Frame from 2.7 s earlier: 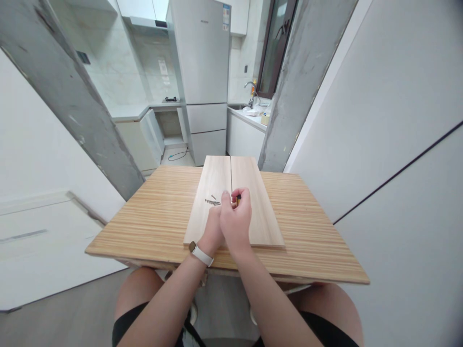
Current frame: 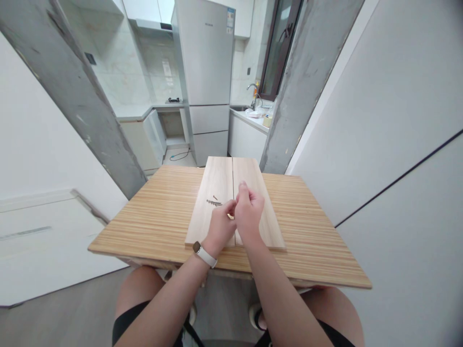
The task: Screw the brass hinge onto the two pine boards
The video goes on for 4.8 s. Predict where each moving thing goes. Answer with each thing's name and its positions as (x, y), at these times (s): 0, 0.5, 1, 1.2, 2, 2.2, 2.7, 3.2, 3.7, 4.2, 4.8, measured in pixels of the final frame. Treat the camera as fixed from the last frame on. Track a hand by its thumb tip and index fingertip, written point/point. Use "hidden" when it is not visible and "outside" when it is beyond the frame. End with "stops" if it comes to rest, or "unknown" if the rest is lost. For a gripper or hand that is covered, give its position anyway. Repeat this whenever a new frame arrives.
left hand: (238, 214)/(242, 212) (245, 209)/(249, 201) (242, 211)/(246, 208) (241, 212)/(244, 213) (241, 209)/(244, 200) (239, 210)/(245, 206) (244, 215)/(246, 210) (242, 211)/(244, 203) (239, 209)/(243, 206) (242, 214)/(240, 196) (242, 210)/(244, 203)
right hand: (240, 183)/(242, 204) (238, 177)/(252, 196) (234, 191)/(239, 194) (241, 186)/(247, 206) (234, 185)/(239, 196) (235, 190)/(238, 193) (242, 180)/(248, 202) (231, 183)/(241, 201) (233, 192)/(237, 195) (228, 180)/(237, 202) (243, 190)/(241, 190)

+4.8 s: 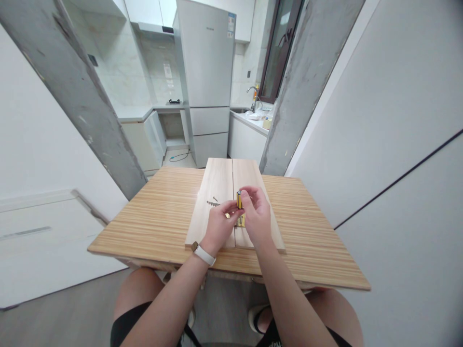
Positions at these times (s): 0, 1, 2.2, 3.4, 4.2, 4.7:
left hand: (242, 211)/(244, 204) (244, 212)/(242, 195) (245, 213)/(246, 206) (243, 212)/(243, 205) (242, 208)/(244, 209) (246, 212)/(244, 204)
right hand: (243, 191)/(241, 191) (235, 186)/(244, 205) (231, 183)/(245, 204) (226, 187)/(240, 205) (235, 189)/(239, 203) (233, 181)/(242, 204)

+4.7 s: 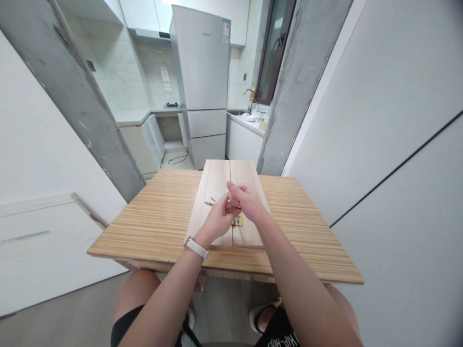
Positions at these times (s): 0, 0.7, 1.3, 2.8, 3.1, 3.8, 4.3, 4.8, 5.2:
right hand: (229, 181)/(238, 203) (234, 189)/(236, 197) (231, 178)/(242, 199) (234, 189)/(238, 187) (233, 196)/(239, 195) (226, 182)/(238, 200) (236, 194)/(241, 188) (230, 180)/(236, 197) (228, 185)/(233, 196)

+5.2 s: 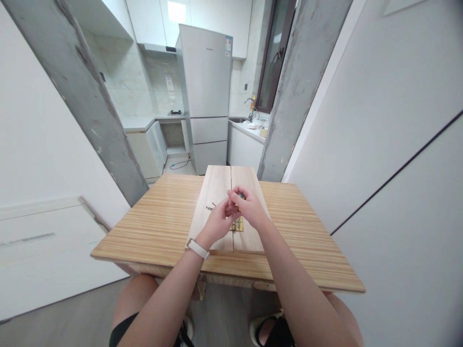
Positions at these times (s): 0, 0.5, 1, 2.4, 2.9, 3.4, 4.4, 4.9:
yellow and black screwdriver: (242, 198) (245, 208) (241, 215) (273, 208) (270, 228) (251, 227) (163, 236) (163, 236)
pine board: (213, 201) (213, 201) (213, 201) (213, 201) (213, 201) (213, 201) (191, 208) (160, 205)
pine board: (254, 197) (254, 197) (254, 197) (254, 197) (254, 197) (254, 197) (222, 210) (190, 207)
left hand: (241, 213)/(241, 204) (242, 212)/(244, 211) (237, 225)/(244, 220) (217, 205)/(219, 205) (212, 205)/(212, 204) (201, 221)/(199, 214) (169, 224)/(170, 220) (134, 220)/(137, 217)
right hand: (229, 190)/(234, 200) (234, 201)/(239, 201) (236, 184)/(243, 202) (267, 207)/(272, 205) (268, 226)/(274, 231) (252, 226)/(258, 230) (239, 229)/(239, 221) (203, 228)/(204, 221)

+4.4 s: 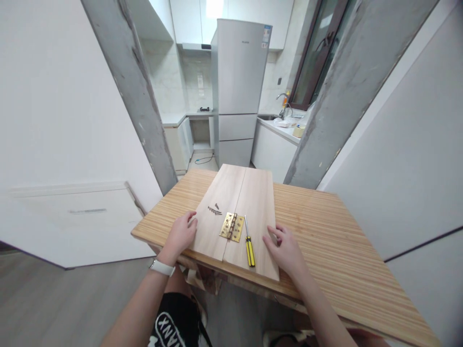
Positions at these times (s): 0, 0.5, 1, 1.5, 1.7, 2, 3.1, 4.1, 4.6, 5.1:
pine board: (219, 206) (191, 199) (179, 196) (179, 195) (179, 195) (179, 195) (178, 196) (218, 208) (244, 213) (254, 214)
pine board: (255, 215) (220, 205) (209, 202) (210, 202) (210, 202) (210, 202) (209, 202) (256, 215) (287, 222) (300, 223)
left hand: (196, 219)/(197, 214) (166, 209)/(168, 207) (154, 206)/(155, 204) (151, 212)/(153, 211) (145, 223)/(147, 224) (146, 228)/(147, 226) (158, 204)/(158, 201) (195, 223)/(198, 219) (221, 227)/(221, 224) (230, 228)/(230, 226)
right hand: (267, 236)/(267, 228) (229, 228)/(229, 221) (210, 225)/(212, 221) (217, 236)/(218, 227) (225, 247)/(224, 241) (226, 248)/(224, 245) (207, 219)/(214, 208) (260, 236)/(262, 223) (292, 245)/(292, 230) (305, 244)/(304, 233)

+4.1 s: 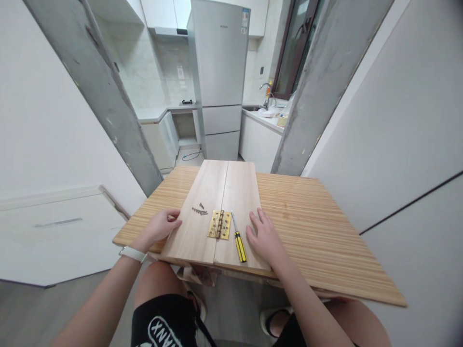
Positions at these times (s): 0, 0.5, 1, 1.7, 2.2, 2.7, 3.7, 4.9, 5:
yellow and black screwdriver: (239, 244) (239, 244) (239, 244) (290, 223) (305, 235) stops
brass hinge: (220, 225) (220, 225) (220, 225) (261, 228) (260, 227) (259, 224) (271, 210) (255, 211) (256, 212)
pine board: (204, 204) (232, 206) (243, 206) (248, 199) stops
pine board: (243, 207) (274, 211) (286, 210) (302, 211) stops
left hand: (182, 222)/(186, 218) (210, 223)/(211, 220) (220, 222)/(220, 221) (259, 247)/(262, 207) (259, 245)/(268, 208) (257, 241)/(265, 205) (267, 213)/(263, 213) (260, 202)/(270, 212) (262, 201)/(274, 211)
right hand: (249, 227)/(250, 214) (280, 231)/(279, 218) (291, 229)/(290, 219) (285, 225)/(288, 227) (269, 219)/(271, 216) (269, 227)/(267, 227) (278, 213)/(279, 215) (250, 229)/(245, 223) (250, 228)/(245, 223)

